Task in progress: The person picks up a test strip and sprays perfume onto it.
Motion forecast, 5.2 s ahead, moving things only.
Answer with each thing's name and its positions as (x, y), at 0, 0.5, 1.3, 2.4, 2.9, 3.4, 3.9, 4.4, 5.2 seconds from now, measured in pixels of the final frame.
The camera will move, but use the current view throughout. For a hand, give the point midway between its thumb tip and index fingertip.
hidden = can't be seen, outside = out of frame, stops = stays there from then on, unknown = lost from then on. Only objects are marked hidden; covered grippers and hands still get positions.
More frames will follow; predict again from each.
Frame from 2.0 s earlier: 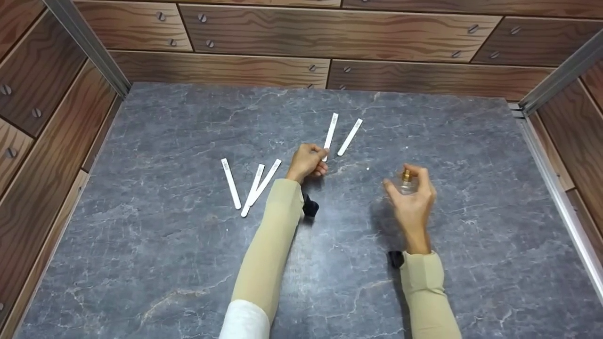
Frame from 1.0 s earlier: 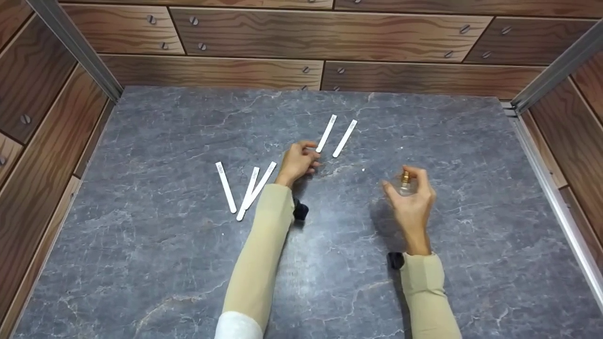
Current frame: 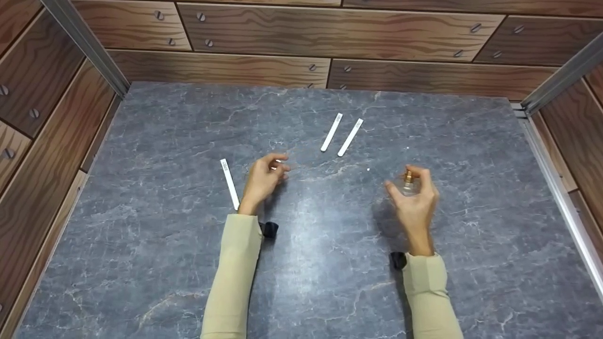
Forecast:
white paper test strip: (266, 181) (266, 181) (266, 181) (265, 181) (264, 180) (263, 180) (265, 183) (273, 176) (297, 175)
left hand: (294, 168) (282, 172) (270, 179) (267, 189) (268, 194) (265, 192) (266, 193) (279, 190) (306, 189)

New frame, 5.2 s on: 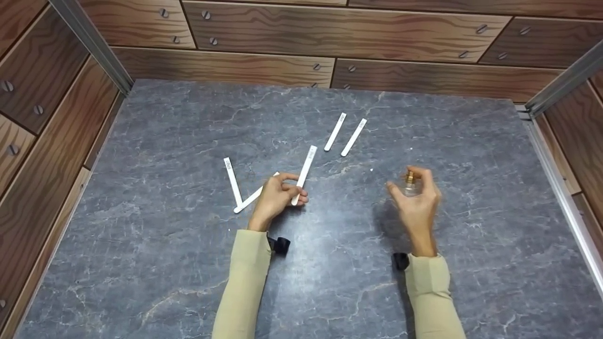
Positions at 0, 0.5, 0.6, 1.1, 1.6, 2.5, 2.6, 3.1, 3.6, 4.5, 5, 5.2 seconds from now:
small glass perfume bottle with gold sprayer: (410, 185) (406, 183) (405, 183) (404, 183) (402, 183) (402, 185) (402, 184) (402, 184) (403, 183) (400, 184) stops
white paper test strip: (303, 175) (319, 179) (321, 178) (327, 179) (331, 180) (336, 182) (336, 182) (339, 183) stops
left hand: (309, 189) (323, 194) (325, 194) (331, 195) (335, 197) (339, 197) (340, 196) stops

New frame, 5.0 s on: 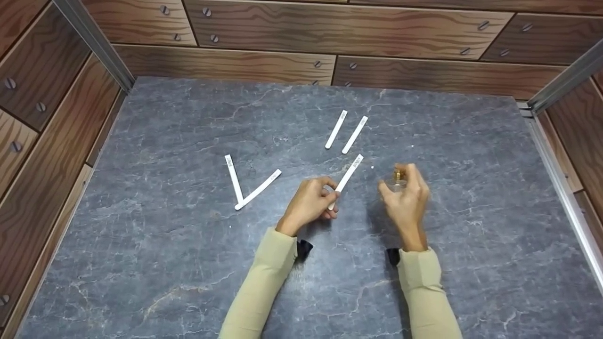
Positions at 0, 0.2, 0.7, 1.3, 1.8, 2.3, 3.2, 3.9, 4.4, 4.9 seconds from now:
white paper test strip: (345, 182) (344, 179) (334, 162) (319, 134) (323, 128) stops
left hand: (347, 197) (345, 194) (335, 178) (324, 160) (330, 154) (328, 150) (306, 158) (281, 170) (269, 175) (265, 180)

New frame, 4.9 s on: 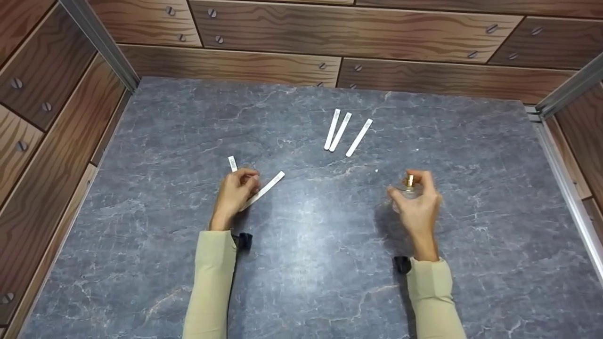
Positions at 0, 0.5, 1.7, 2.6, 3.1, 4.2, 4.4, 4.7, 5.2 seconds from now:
white paper test strip: (263, 191) (263, 191) (259, 197) (258, 196) (266, 182) (304, 173) (309, 175) (318, 176) (326, 179)
white paper test strip: (233, 165) (233, 165) (233, 177) (232, 181) stops
left hand: (268, 182) (260, 184) (257, 204) (257, 203) (268, 193) (310, 185) (316, 187) (322, 190) (328, 195)

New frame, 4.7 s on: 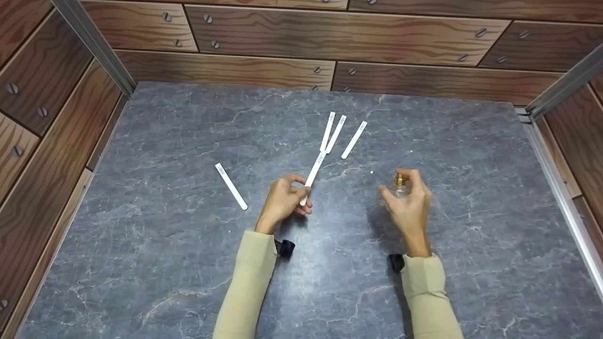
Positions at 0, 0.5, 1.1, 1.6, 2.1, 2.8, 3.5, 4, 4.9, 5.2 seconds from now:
white paper test strip: (313, 177) (321, 180) (326, 183) (331, 185) (330, 186) (331, 186) (331, 185) (331, 184) (327, 176) (323, 161)
left hand: (318, 191) (324, 196) (329, 200) (334, 203) (334, 203) (334, 202) (334, 202) (334, 201) (329, 192) (326, 183)

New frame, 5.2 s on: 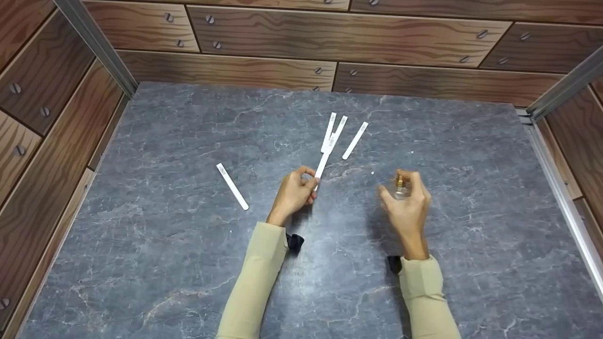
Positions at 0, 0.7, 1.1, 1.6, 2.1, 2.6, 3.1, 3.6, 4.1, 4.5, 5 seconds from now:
white paper test strip: (324, 161) (318, 145) (317, 145) (315, 140) (316, 130) stops
left hand: (327, 183) (322, 167) (319, 162) (319, 155) (316, 153) (314, 159) (303, 167) (292, 174) (280, 182) (266, 188) (251, 193)

